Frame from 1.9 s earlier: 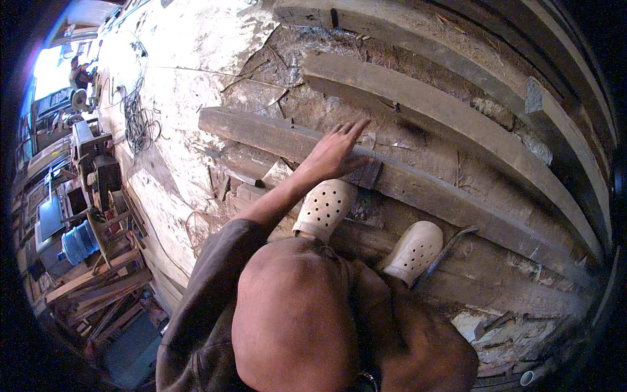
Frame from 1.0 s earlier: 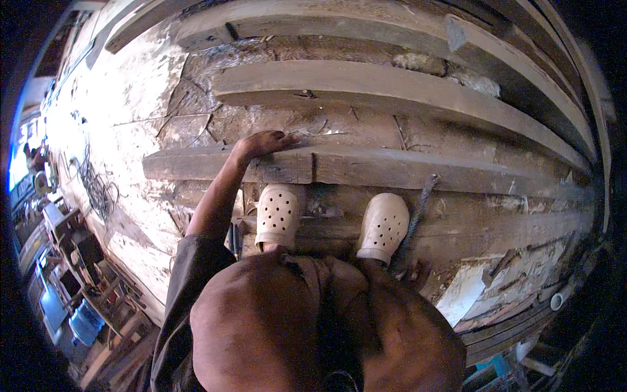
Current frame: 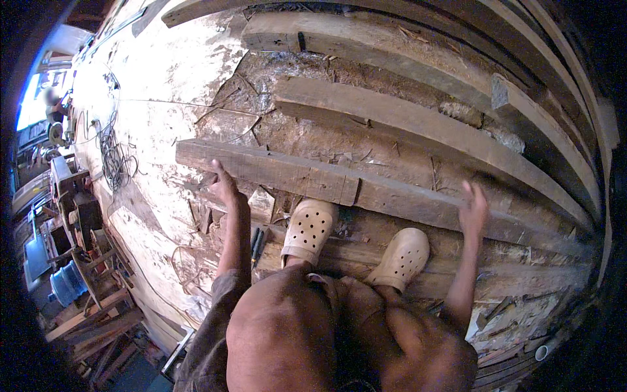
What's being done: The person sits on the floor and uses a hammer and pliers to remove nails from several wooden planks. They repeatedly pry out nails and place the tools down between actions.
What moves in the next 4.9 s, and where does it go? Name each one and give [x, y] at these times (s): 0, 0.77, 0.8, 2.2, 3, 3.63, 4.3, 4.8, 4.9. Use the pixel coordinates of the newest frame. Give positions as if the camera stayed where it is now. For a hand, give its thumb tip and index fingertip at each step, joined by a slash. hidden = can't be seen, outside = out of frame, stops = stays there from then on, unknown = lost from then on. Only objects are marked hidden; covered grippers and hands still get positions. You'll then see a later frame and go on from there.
long notched wooden beam: [387, 196] [385, 199] [385, 199] [329, 176] stops
pincer pliers with black and orange handles: [259, 240] [259, 240] [259, 240] [239, 238] [304, 178] [284, 160] [263, 169] [248, 173] [248, 175]
left hand: [219, 155]/[225, 168] [238, 150]/[240, 160] [238, 150]/[240, 159] [249, 248]/[238, 243] [316, 191]/[297, 170] [292, 174]/[261, 147] [285, 184]/[238, 158] [283, 192]/[214, 172] [281, 194]/[218, 172]
right hand: [465, 197]/[470, 194] [404, 178]/[420, 186] [406, 177]/[422, 185] [440, 154]/[444, 140] [306, 190]/[311, 171] [300, 175]/[302, 158] [269, 187]/[264, 168] [268, 200]/[263, 178] [267, 202]/[262, 180]

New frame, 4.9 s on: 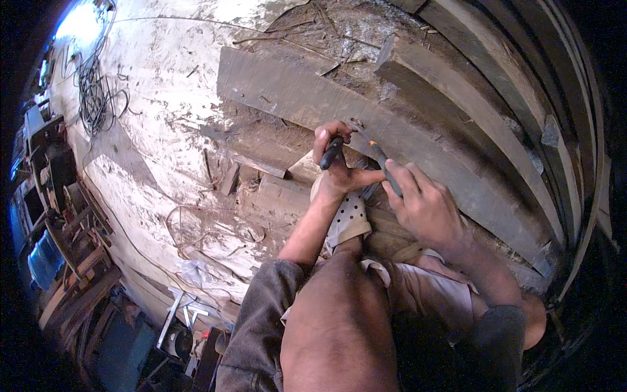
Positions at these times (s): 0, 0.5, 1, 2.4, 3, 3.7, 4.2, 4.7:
pincer pliers with black and orange handles: [364, 147] [366, 149] [334, 167] [337, 172] [341, 161] [347, 163] [428, 150] [379, 170]
left hand: [392, 175]/[323, 136] [378, 150]/[350, 125] [326, 199]/[317, 175] [321, 194]/[318, 152] [356, 196]/[341, 190] [347, 197]/[345, 186] [413, 157]/[418, 148] [415, 200]/[440, 182]
right hand: [388, 187]/[391, 162] [350, 184]/[357, 130] [287, 233]/[296, 224] [298, 234]/[309, 228] [293, 242]/[308, 232] [300, 239]/[309, 230] [417, 167]/[418, 138] [406, 210]/[403, 201]

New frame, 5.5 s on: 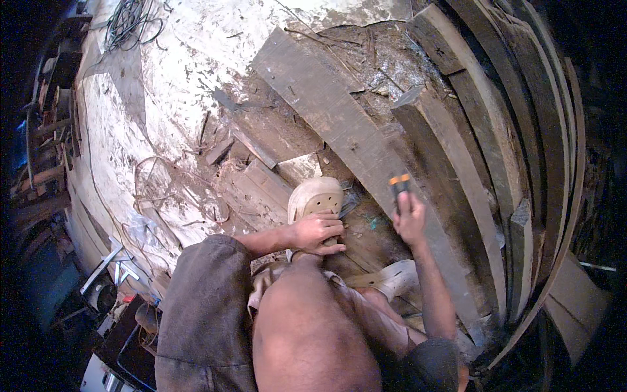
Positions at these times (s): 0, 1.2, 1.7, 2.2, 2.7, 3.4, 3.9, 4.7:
pincer pliers with black and orange handles: [399, 179] [414, 170] [396, 176] [407, 173] [390, 184] [381, 184] [391, 178] [360, 201]
right hand: [402, 194]/[395, 203] [406, 185]/[405, 193] [402, 186]/[401, 196] [406, 186]/[399, 201] [395, 193]/[393, 207] [392, 190]/[393, 205] [389, 193]/[386, 201] [373, 211]/[385, 208]

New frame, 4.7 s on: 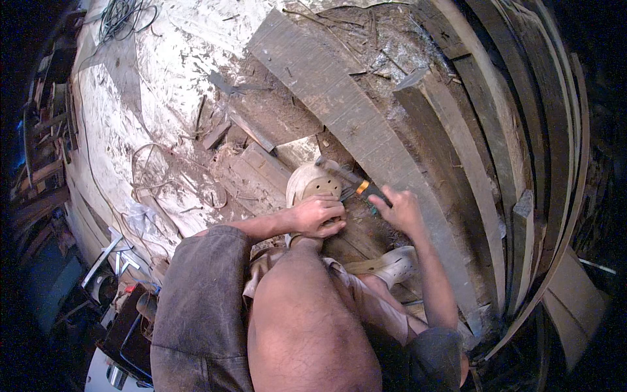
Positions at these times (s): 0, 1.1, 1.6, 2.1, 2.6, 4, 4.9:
pincer pliers with black and orange handles: [361, 186] [388, 173] [376, 167] [369, 169] [349, 170] [349, 173] [366, 175]
right hand: [374, 196]/[386, 193] [397, 187]/[400, 201] [384, 178]/[386, 186] [372, 180]/[376, 189] [348, 180]/[347, 198] [350, 180]/[346, 192] [371, 188]/[371, 199]

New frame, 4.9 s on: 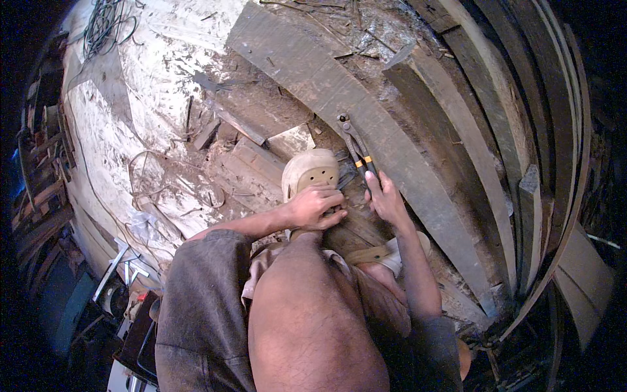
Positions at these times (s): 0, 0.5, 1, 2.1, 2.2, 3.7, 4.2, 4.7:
pincer pliers with black and orange handles: [362, 160] [362, 158] [368, 173] hidden hidden [254, 190] stops
blue rebar crowbar: hidden hidden hidden [380, 291] [379, 291] [449, 218] [437, 214] [434, 211]
left hand: [342, 214]/[339, 206] [342, 212]/[340, 206] [370, 182]/[364, 169] [228, 170]/[227, 178] [228, 173]/[226, 180] [434, 223]/[429, 194] [423, 217]/[413, 188] [418, 213]/[407, 183]
right hand: [368, 173]/[369, 184] [360, 173]/[366, 183] [359, 198]/[360, 189] [378, 283]/[375, 289] [379, 283]/[376, 289] [469, 249]/[473, 249] [460, 253]/[463, 246] [454, 249]/[459, 241]

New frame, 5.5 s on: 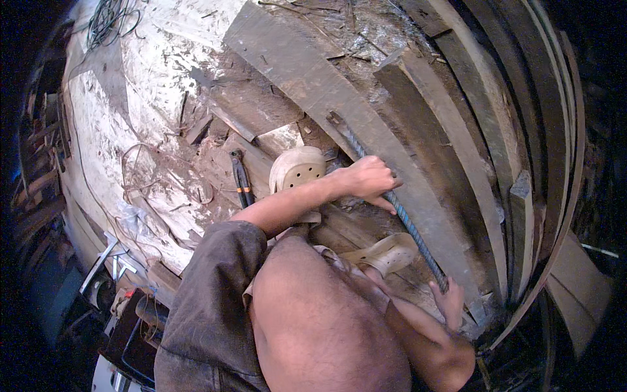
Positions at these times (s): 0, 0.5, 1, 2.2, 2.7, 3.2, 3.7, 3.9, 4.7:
blue rebar crowbar: [405, 218] [409, 227] [408, 227] [409, 227] [410, 228] [406, 230] [405, 221] [408, 228] [408, 218]
left hand: [391, 214]/[387, 183] [409, 223]/[420, 188] [416, 212]/[424, 174] [410, 208]/[385, 192] [410, 212]/[386, 197] [407, 213]/[384, 197] [408, 205]/[391, 192] [413, 209]/[403, 190] [422, 202]/[435, 160]
right hand: [433, 283]/[446, 285] [446, 293]/[454, 286] [437, 286]/[462, 271] [457, 287]/[461, 289] [464, 292]/[463, 296] [454, 294]/[453, 302] [447, 270]/[444, 275] [458, 279]/[460, 282] [460, 269]/[458, 272]

